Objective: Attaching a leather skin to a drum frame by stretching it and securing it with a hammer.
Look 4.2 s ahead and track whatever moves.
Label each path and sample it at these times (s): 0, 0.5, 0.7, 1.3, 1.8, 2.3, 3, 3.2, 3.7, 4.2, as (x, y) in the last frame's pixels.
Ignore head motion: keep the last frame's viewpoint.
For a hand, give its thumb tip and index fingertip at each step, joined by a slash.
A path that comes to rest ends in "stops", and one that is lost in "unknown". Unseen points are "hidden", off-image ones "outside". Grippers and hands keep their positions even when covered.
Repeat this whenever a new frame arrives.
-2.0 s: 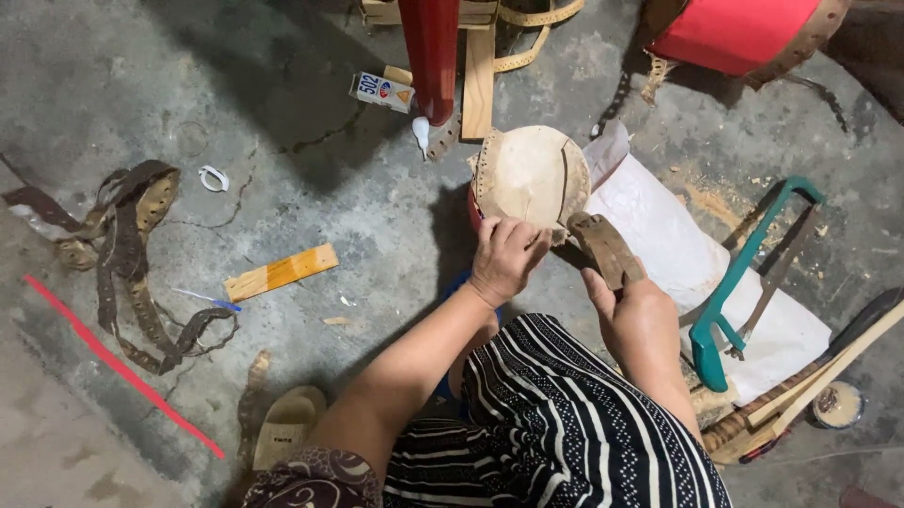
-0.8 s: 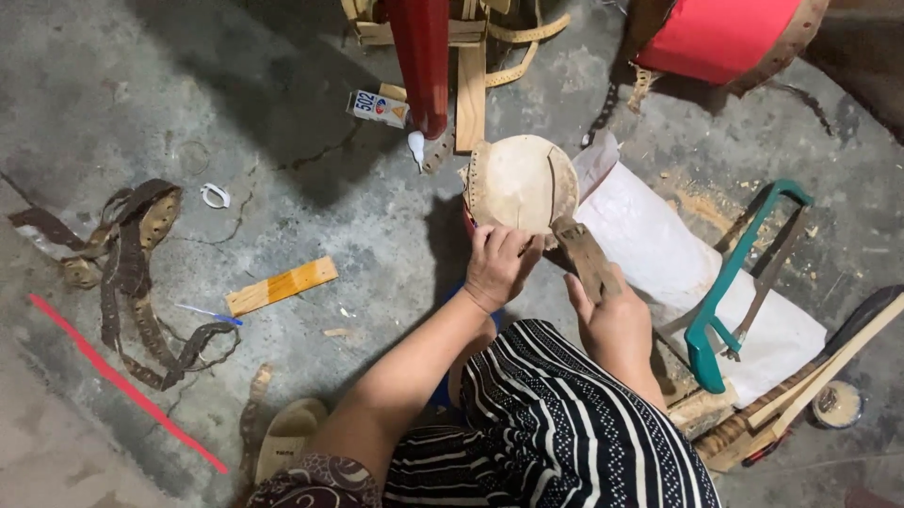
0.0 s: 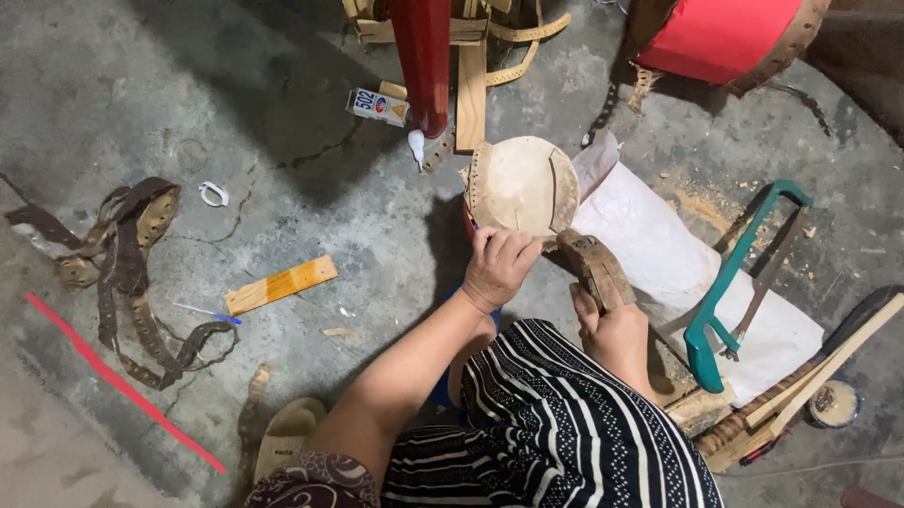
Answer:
claw hammer with wooden handle: (605, 282) (605, 285) (603, 284) (580, 276) (580, 271) (581, 273) (590, 278) (566, 278) (611, 275) (609, 285)
right hand: (572, 294)/(584, 267) (568, 294)/(585, 290) (569, 298)/(582, 295) (556, 290)/(586, 293) (564, 284)/(595, 294) (560, 286)/(589, 290) (558, 290)/(596, 290) (551, 294)/(582, 297) (581, 278)/(598, 263) (580, 286)/(590, 265)

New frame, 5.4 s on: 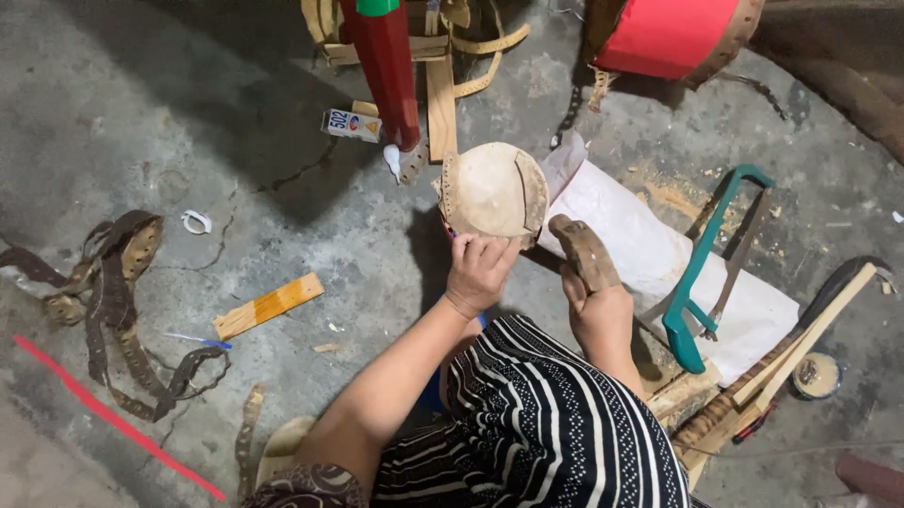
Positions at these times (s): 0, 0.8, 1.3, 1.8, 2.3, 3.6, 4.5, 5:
claw hammer with wooden handle: (593, 270) (612, 295) (615, 304) (615, 304) (615, 304) (615, 304) (611, 298) (611, 293)
right hand: (557, 269)/(570, 259) (593, 289)/(627, 288) (529, 272)/(528, 257) (527, 273)/(527, 253) (524, 277)/(527, 248) (516, 241)/(522, 245) (580, 294)/(623, 280) (588, 294)/(605, 292)

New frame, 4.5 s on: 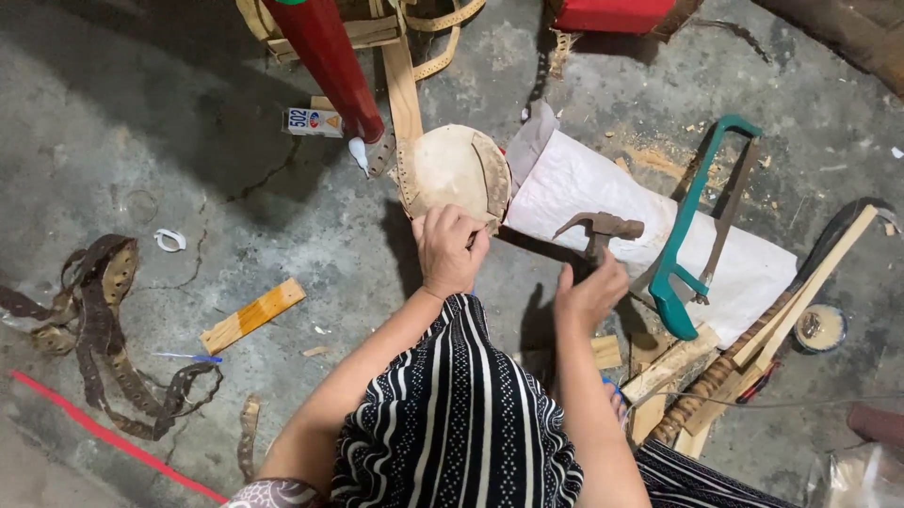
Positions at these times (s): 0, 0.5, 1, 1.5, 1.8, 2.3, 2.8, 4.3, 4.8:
claw hammer with wooden handle: (593, 268) (592, 264) (552, 247) (538, 250) (554, 243) (554, 242) (549, 248) (554, 255) (543, 260)
right hand: (564, 268)/(604, 248) (569, 267)/(587, 263) (535, 265)/(551, 260) (517, 273)/(549, 266) (533, 273)/(567, 269) (531, 269)/(563, 264) (519, 277)/(560, 281) (533, 284)/(557, 278) (528, 290)/(558, 288)

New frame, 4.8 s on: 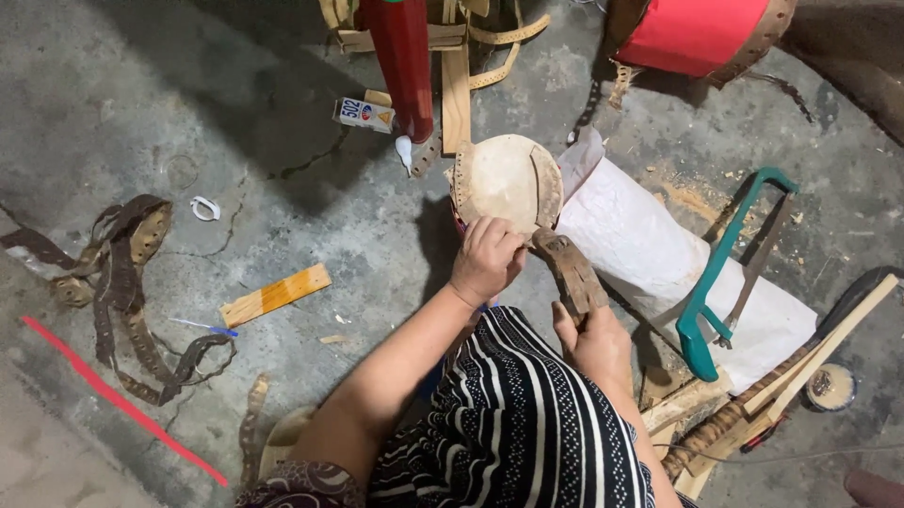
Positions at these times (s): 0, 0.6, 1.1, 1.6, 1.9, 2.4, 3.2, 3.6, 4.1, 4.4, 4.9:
small red drum with leather skin: (507, 189) (506, 191) (508, 192) (508, 190) (508, 201) (504, 208) (510, 214) (484, 227) (480, 209) (484, 215) (488, 208)
claw hammer with wooden handle: (576, 282) (586, 269) (561, 274) (586, 273) (644, 274) (621, 295) stops
left hand: (525, 242)/(520, 241) (527, 240)/(515, 246) (529, 240)/(516, 246) (523, 237)/(512, 248) (522, 271)/(513, 243) (470, 200)/(451, 159) (480, 205)/(478, 161) (487, 168)/(497, 164) (448, 179)/(444, 154) (455, 184)/(448, 165) (434, 224)/(421, 225)
right hand: (557, 310)/(585, 312) (559, 296)/(585, 286) (543, 298)/(571, 291) (559, 299)/(587, 303) (620, 292)/(667, 269) (592, 289)/(645, 270) (518, 246)/(560, 224) (500, 283)/(523, 271) (497, 196)/(516, 155) (489, 174)/(491, 155) (541, 158)/(527, 185)

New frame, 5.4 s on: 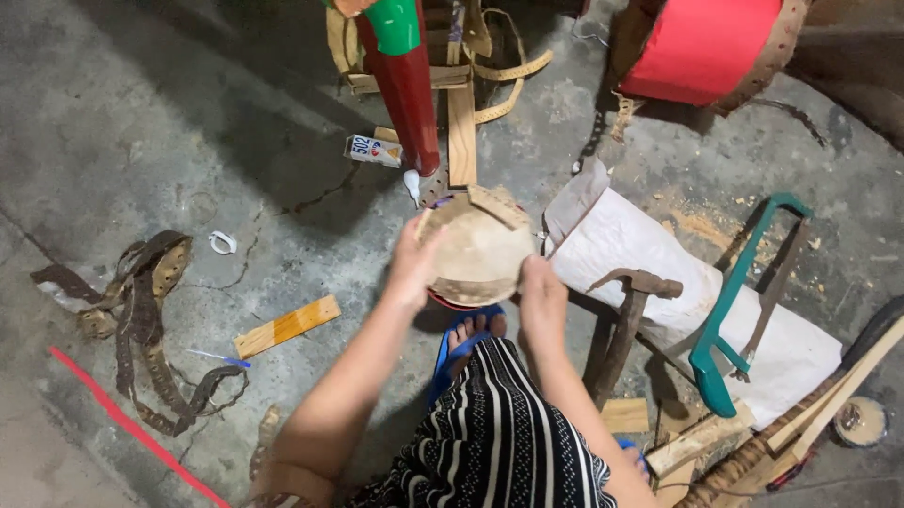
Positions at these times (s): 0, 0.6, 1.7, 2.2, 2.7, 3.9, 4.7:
small red drum with leather skin: (476, 250) (438, 248) (421, 249) (420, 250) (458, 260) (504, 243) (505, 242)
short tan strip: hidden (518, 272) (492, 274) (494, 270) (520, 286) (526, 289) (526, 289)
left hand: (441, 227)/(424, 215) (397, 234)/(383, 218) (363, 235)/(360, 225) (365, 237)/(361, 227) (434, 245)/(420, 216) (505, 212)/(505, 184) (488, 206)/(500, 191)
right hand: (527, 260)/(517, 261) (456, 296)/(472, 255) (520, 262)/(517, 267) (507, 260)/(504, 259) (524, 286)/(523, 283) (545, 236)/(559, 226) (538, 252)/(565, 229)

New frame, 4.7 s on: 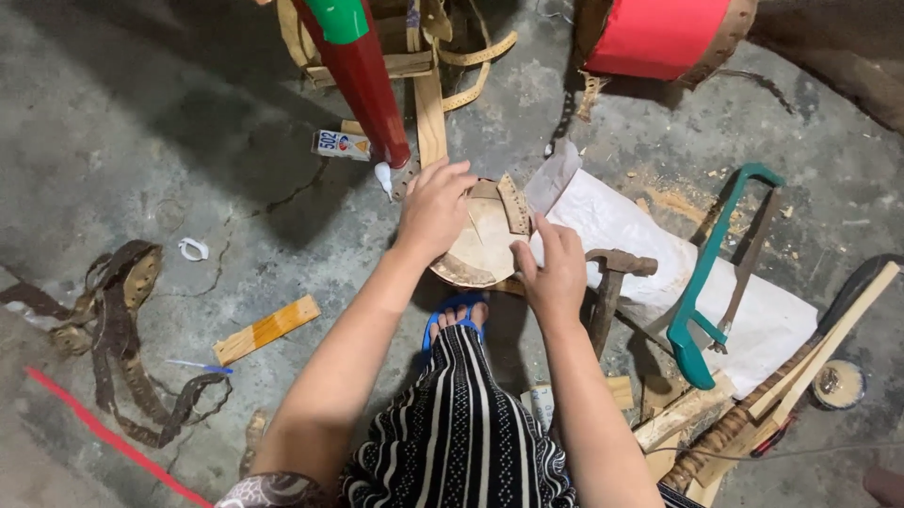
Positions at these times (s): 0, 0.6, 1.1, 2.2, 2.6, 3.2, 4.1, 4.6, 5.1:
small red drum with leather skin: (480, 234) (479, 232) (479, 234) (465, 220) (467, 220) (470, 219) (474, 220) stops
left hand: (462, 199)/(473, 182) (448, 280)/(451, 250) (446, 287)/(435, 234) (443, 260)/(424, 219) (441, 254)/(422, 216) (442, 253)/(422, 215) (455, 259)/(434, 221) (443, 278)/(418, 250) (444, 275)/(436, 262)
right hand: (514, 242)/(538, 217) (481, 286)/(489, 270) (481, 290)/(488, 276) (547, 272)/(553, 250) (611, 279)/(615, 270) (727, 360)/(725, 361) (631, 344)/(633, 343) (488, 273)/(492, 272) (448, 271)/(445, 255)

